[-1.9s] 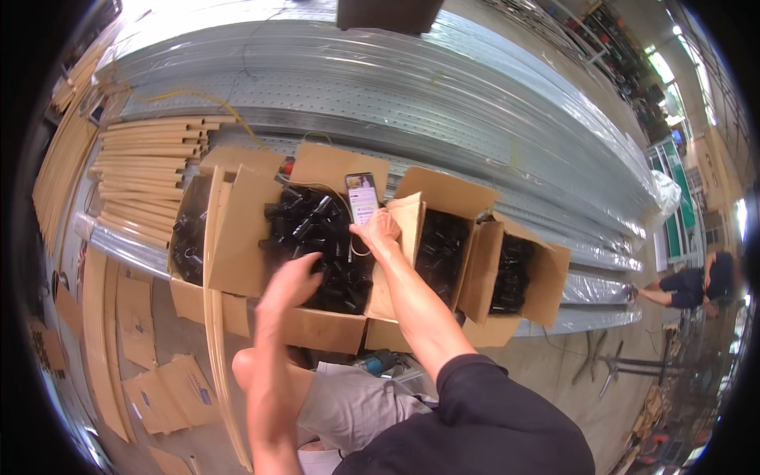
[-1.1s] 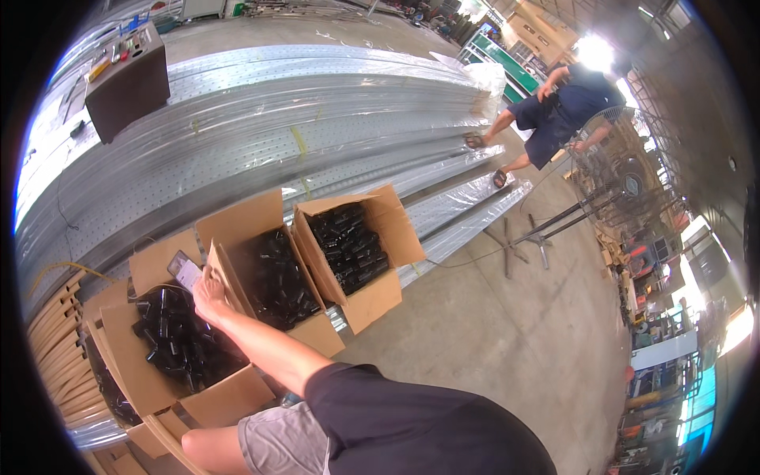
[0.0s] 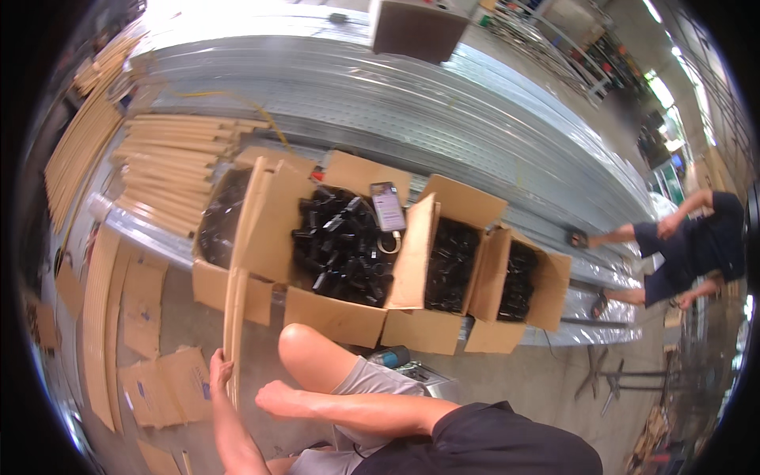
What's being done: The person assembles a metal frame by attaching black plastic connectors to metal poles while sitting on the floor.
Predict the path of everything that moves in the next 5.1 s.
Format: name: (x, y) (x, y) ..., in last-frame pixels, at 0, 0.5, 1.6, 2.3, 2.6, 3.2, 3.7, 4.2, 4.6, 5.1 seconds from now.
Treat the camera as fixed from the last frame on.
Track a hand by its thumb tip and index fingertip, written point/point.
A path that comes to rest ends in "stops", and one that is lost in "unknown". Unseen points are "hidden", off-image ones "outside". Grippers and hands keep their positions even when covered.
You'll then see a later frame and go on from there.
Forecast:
long beige pole: (234, 299) (219, 283) (263, 280) (276, 381) (269, 418) (228, 470) outside outside stops
left hand: (231, 359)/(227, 352) (223, 362)/(220, 355) (303, 374)/(299, 367) (258, 416)/(258, 415) (268, 426)/(263, 420) outside outside outside outside outside
right hand: (275, 407)/(273, 405) (257, 407)/(255, 401) (333, 385)/(333, 379) (357, 417)/(351, 409) (347, 414)/(341, 408) (326, 434)/(320, 427) (308, 440)/(304, 434) (296, 434)/(293, 427) (288, 435)/(286, 426) (289, 435)/(286, 421)

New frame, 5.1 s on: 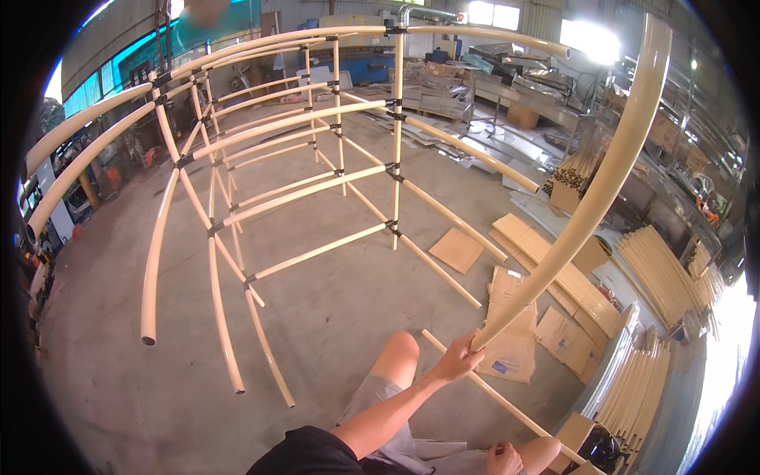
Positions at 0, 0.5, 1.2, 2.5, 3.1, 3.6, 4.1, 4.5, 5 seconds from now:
long beige pole: (498, 324) (417, 288) (434, 293) (519, 298) (447, 395) (466, 346) (491, 262) (608, 274) (411, 392)
left hand: (483, 350)/(480, 351) (465, 349)/(470, 343) (490, 371)/(496, 366) (592, 362)/(599, 348) (485, 407)/(496, 403) unknown
right hand: (497, 442)/(502, 445) (482, 442)/(484, 445) outside outside outside outside outside outside outside

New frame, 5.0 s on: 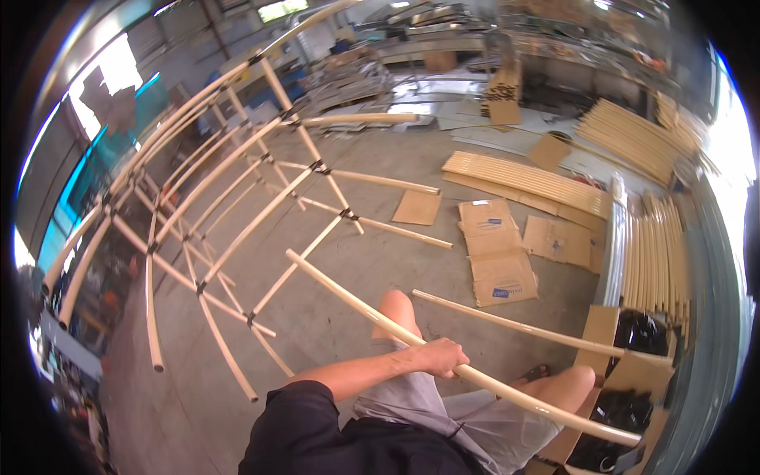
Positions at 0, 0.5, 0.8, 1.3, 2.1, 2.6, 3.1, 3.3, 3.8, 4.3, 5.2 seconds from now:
long beige pole: (430, 354) (435, 349) (458, 390) (458, 390) (458, 390) (458, 390) (458, 390) (458, 390) (458, 390) (458, 390) (476, 368)
black pipe connector: hidden (529, 377) (514, 342) (509, 330) (502, 339) (501, 345) (530, 345) (543, 350) (561, 366) (588, 386) (611, 425)
left hand: (456, 378)/(457, 371) (471, 380)/(474, 366) (511, 333)/(519, 334) (512, 324)/(520, 320) (501, 335)/(505, 323) (504, 336)/(510, 328) (532, 332)/(539, 321) (552, 337)/(557, 325) (576, 350)/(576, 347) (602, 377)/(604, 369) (628, 413)/(622, 411)
right hand: outside (522, 366)/(526, 369) (514, 340)/(519, 336) (516, 324)/(514, 322) (508, 344)/(510, 340) (508, 350)/(512, 341) (528, 357)/(541, 343) (542, 362)/(553, 350) (561, 377)/(569, 366) (591, 396)/(594, 386) (604, 425)/(623, 422)

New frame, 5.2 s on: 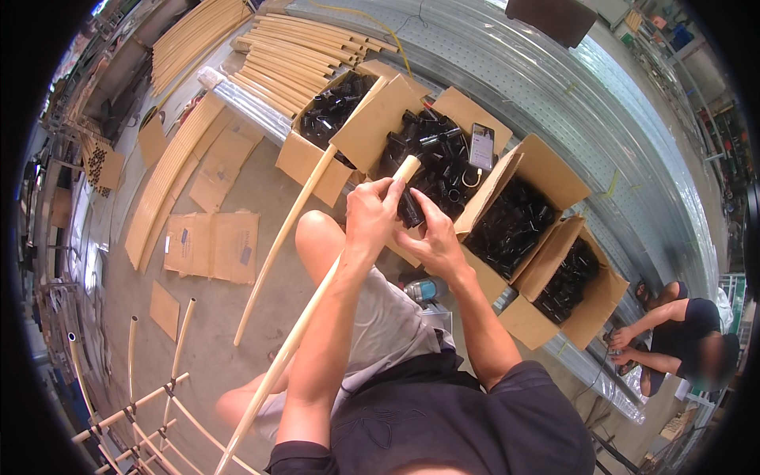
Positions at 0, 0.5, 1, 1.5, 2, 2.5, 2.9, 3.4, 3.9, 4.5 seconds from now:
long beige pole: (321, 293) (321, 292) (328, 294) (341, 288) (339, 288) (339, 301) (341, 304) (316, 341) (315, 331) (317, 341)
black pipe connector: (408, 208) (419, 198) (432, 179) (432, 146) (430, 154) (431, 159) (436, 164) (449, 160) (440, 144) (437, 152)
left hand: (403, 181)/(400, 184) (405, 194)/(405, 180) (417, 182)/(423, 164) (417, 150)/(422, 139) (417, 187)/(419, 152) (424, 187)/(423, 154) (429, 190)/(421, 157) (431, 185)/(433, 164) (435, 166)/(429, 137) (435, 178)/(427, 144)
right hand: (403, 219)/(414, 187) (410, 203)/(422, 180) (426, 187)/(425, 175) (431, 157)/(434, 148) (431, 163)/(438, 155) (432, 172)/(443, 160) (437, 180)/(442, 160) (445, 169)/(438, 148) (432, 162)/(427, 147) (434, 173)/(435, 163)

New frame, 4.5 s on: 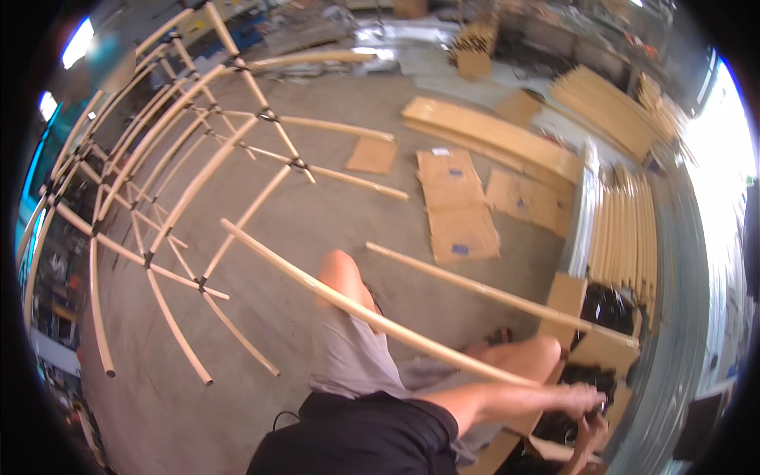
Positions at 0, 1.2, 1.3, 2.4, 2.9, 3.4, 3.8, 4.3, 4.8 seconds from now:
long beige pole: (380, 323) (451, 318) (454, 318) (417, 310) (451, 330) (477, 348) (484, 351) (486, 350) (480, 349)
black pipe connector: (596, 411) (576, 373) (572, 371) (508, 360) (495, 357) (489, 360) (495, 363) (499, 367) (499, 368)
left hand: (578, 417)/(601, 401) (373, 293)/(378, 287) (376, 293)/(380, 287) (448, 339)/(456, 321) (477, 358)/(488, 347) (477, 359)/(484, 347) (495, 360)/(505, 351) (504, 361)/(508, 358) (507, 363)/(503, 364)
right hand: (581, 414)/(587, 411) (566, 377)/(572, 379) (562, 375)/(568, 378) (498, 363)/(503, 369) (483, 358)/(493, 363) (477, 364)/(485, 373) (483, 365)/(491, 375) (488, 366)/(494, 371) (497, 375)/(494, 367)

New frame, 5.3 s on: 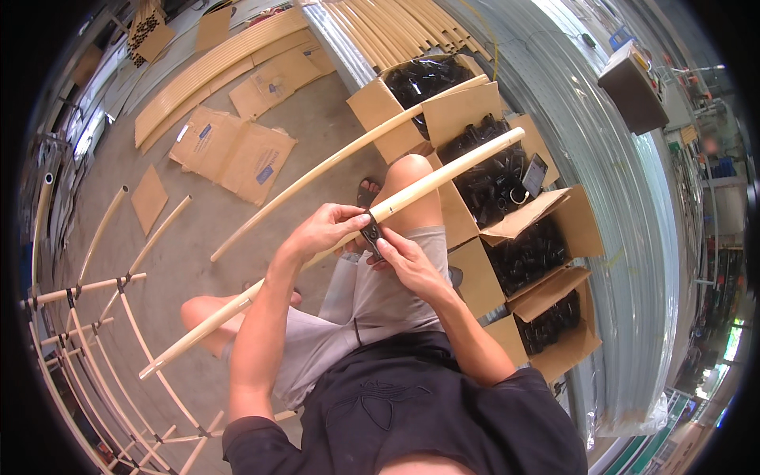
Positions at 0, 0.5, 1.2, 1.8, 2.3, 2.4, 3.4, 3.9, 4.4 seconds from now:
long beige pole: (335, 242) (342, 227) (351, 227) (334, 243) (331, 245) (331, 246) (348, 232) (325, 246) (316, 252)
black pipe connector: hidden hidden hidden (503, 270) (403, 239) (401, 240) (393, 240) hidden hidden
right hand: (378, 241)/(368, 229) (511, 213)/(509, 212) (500, 255)/(509, 248) (496, 279)/(501, 259) (392, 242)/(412, 231) (389, 244)/(410, 231) (393, 245)/(409, 223) (533, 256)/(528, 263) (394, 238)/(394, 228)

